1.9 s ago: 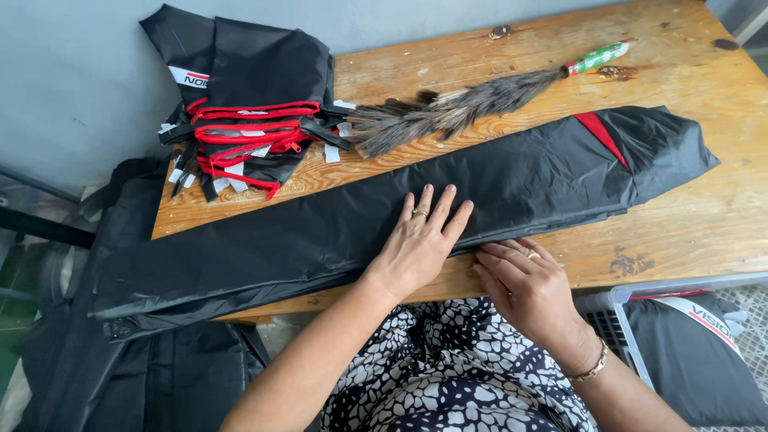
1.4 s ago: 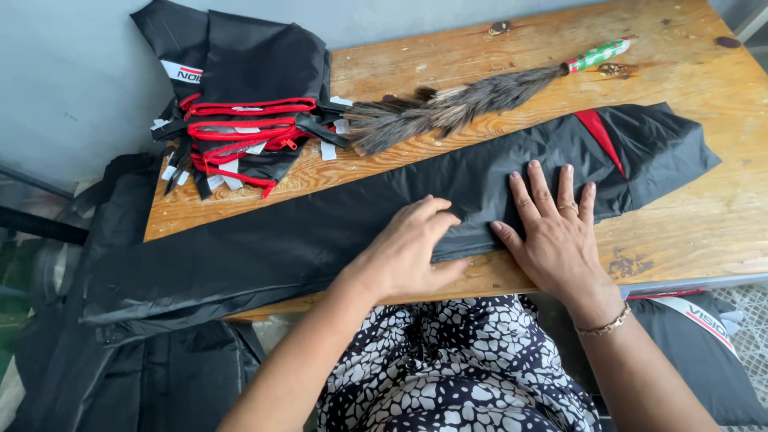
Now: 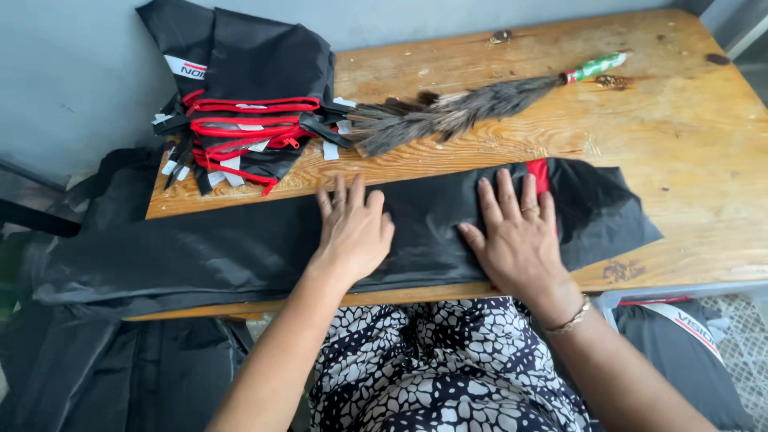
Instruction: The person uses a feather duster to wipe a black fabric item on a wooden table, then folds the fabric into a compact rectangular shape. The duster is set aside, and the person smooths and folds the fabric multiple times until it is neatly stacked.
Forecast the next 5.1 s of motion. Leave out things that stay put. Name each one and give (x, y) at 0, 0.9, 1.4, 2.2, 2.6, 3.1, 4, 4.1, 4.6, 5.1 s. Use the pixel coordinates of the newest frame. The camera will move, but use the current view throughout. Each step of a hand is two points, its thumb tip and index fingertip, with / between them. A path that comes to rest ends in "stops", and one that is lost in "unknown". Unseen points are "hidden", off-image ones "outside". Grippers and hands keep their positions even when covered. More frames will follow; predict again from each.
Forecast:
left hand: (387, 220)/(377, 202) (471, 223)/(467, 180) (478, 226)/(463, 174) (484, 226)/(460, 175) (482, 228)/(461, 175) (429, 201)/(412, 174) (496, 290)/(476, 286) (504, 295)/(481, 290) (497, 281)/(486, 243) (505, 282)/(486, 245)
right hand: (458, 227)/(482, 181) (494, 217)/(502, 176) (509, 172)/(510, 153) (517, 159)/(546, 154) (497, 209)/(513, 168) (492, 212)/(514, 166) (494, 272)/(483, 243) (496, 260)/(489, 244) (490, 208)/(485, 206) (490, 268)/(478, 222)

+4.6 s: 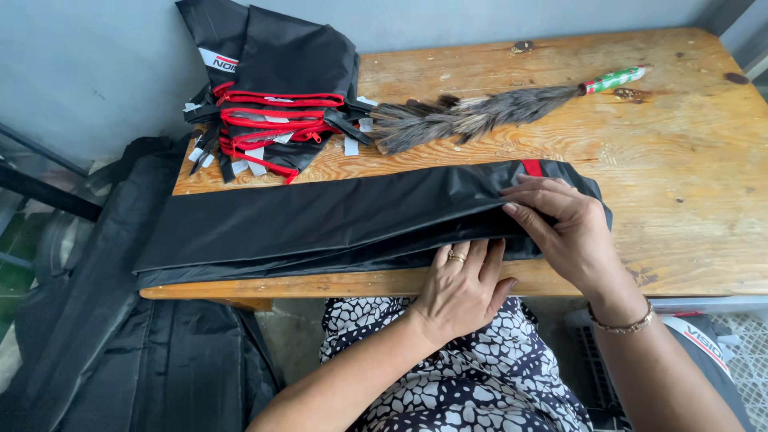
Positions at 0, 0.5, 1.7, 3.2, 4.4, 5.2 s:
black fabric cover with red stripe: (372, 221) (375, 220) (371, 211) (358, 215) (381, 223) (436, 230)
left hand: (510, 279)/(501, 242) (518, 281)/(500, 246) (511, 235)/(520, 198) (453, 224)/(439, 176) (496, 230)/(499, 231) (513, 230)/(494, 197)
right hand: (507, 207)/(503, 205) (502, 268)/(493, 222) (477, 201)/(488, 168) (513, 248)/(482, 210) (544, 267)/(535, 255) (581, 235)/(594, 227)

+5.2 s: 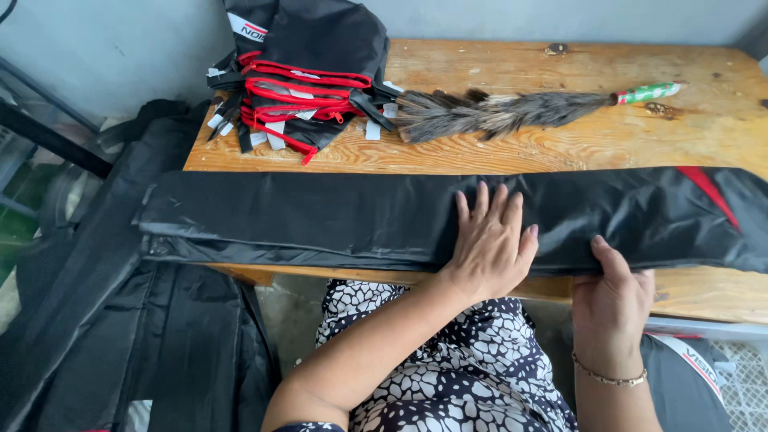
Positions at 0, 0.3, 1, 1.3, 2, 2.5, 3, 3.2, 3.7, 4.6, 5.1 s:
black fabric cover with red stripe: (454, 222) (495, 228) (384, 203) (382, 203) (426, 210) stops
left hand: (535, 229)/(518, 195) (537, 212)/(556, 194) (316, 147)/(289, 152) (364, 178)/(306, 145) (391, 193)/(363, 158) (505, 155)/(454, 169) (454, 157)/(425, 167) (440, 169)/(410, 175) (409, 168)/(379, 165) (431, 253)/(424, 213) (437, 233)/(417, 217)
right hand: (601, 243)/(615, 237) (573, 246)/(631, 218) (451, 273)/(439, 210) (462, 231)/(462, 186) (525, 155)/(555, 183) (530, 170)/(564, 182) (521, 166)/(543, 174) (517, 169)/(544, 173) (455, 255)/(470, 182) (458, 244)/(450, 198) (441, 256)/(417, 213)

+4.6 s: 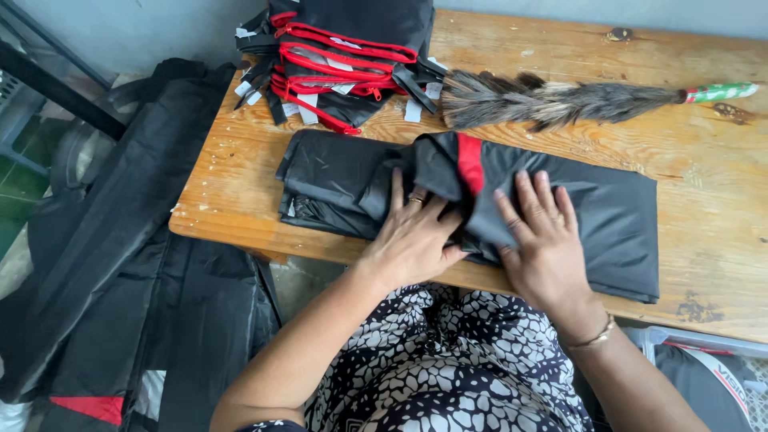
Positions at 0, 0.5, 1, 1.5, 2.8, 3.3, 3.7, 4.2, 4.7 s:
black fabric cover with red stripe: (470, 210) (470, 207) (463, 204) (462, 206) (458, 201) (512, 221) (559, 224) (541, 222) (536, 224)
left hand: (468, 250)/(463, 206) (480, 231)/(455, 210) (425, 230)/(411, 170) (488, 204)/(479, 167) (475, 194)/(457, 152) (538, 218)/(515, 172) (533, 227)/(524, 180) (446, 204)/(451, 180) (418, 204)/(399, 160)
right hand: (496, 243)/(494, 193) (476, 253)/(458, 207) (454, 254)/(450, 210) (450, 255)/(453, 215) (541, 209)/(568, 163) (609, 224)/(633, 174) (528, 214)/(547, 171) (481, 228)/(502, 181) (466, 227)/(473, 206)

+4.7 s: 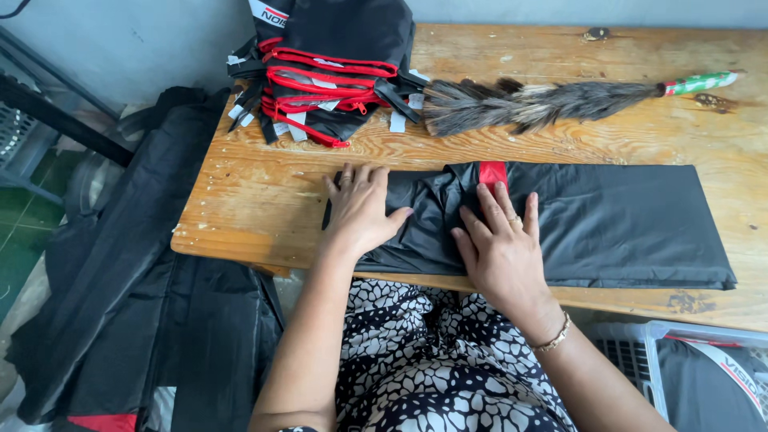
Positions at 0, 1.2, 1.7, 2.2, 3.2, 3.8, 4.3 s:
black fabric cover with red stripe: (522, 224) (567, 217) (571, 221) (581, 219) (547, 211) stops
left hand: (407, 212)/(386, 170) (427, 247)/(445, 213) (453, 211)/(451, 211) (486, 207)/(445, 181) (540, 235)/(551, 185) (485, 194)/(507, 149) (529, 190)/(508, 154)
right hand: (454, 232)/(460, 210) (461, 261)/(473, 204) (466, 248)/(469, 211) (487, 225)/(483, 208) (483, 257)/(482, 211) (496, 257)/(497, 233) (506, 268)/(510, 256)

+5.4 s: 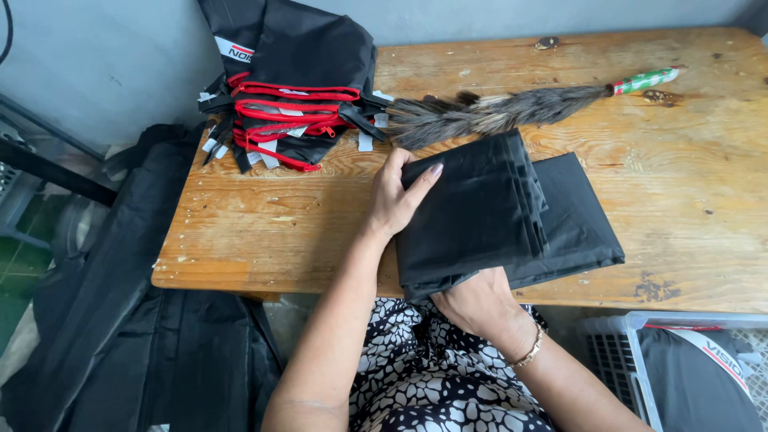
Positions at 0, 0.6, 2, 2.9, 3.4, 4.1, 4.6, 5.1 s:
black fabric cover with red stripe: (504, 216) (496, 219) (490, 220) (483, 220) (484, 221) (484, 216) (498, 216) (520, 214)
left hand: (437, 167)/(418, 168) (426, 170)/(400, 180) (398, 185)/(395, 174) (465, 255)/(422, 185) (474, 248)/(442, 190) (500, 233)/(491, 181) (521, 238)/(498, 166) (530, 236)/(495, 205)
right hand: (433, 272)/(446, 283) (393, 325)/(430, 317) (444, 238)/(449, 185) (436, 221)/(428, 183) (498, 192)/(528, 151) (542, 173)/(567, 173) (536, 171)/(557, 138) (493, 161)/(484, 148)

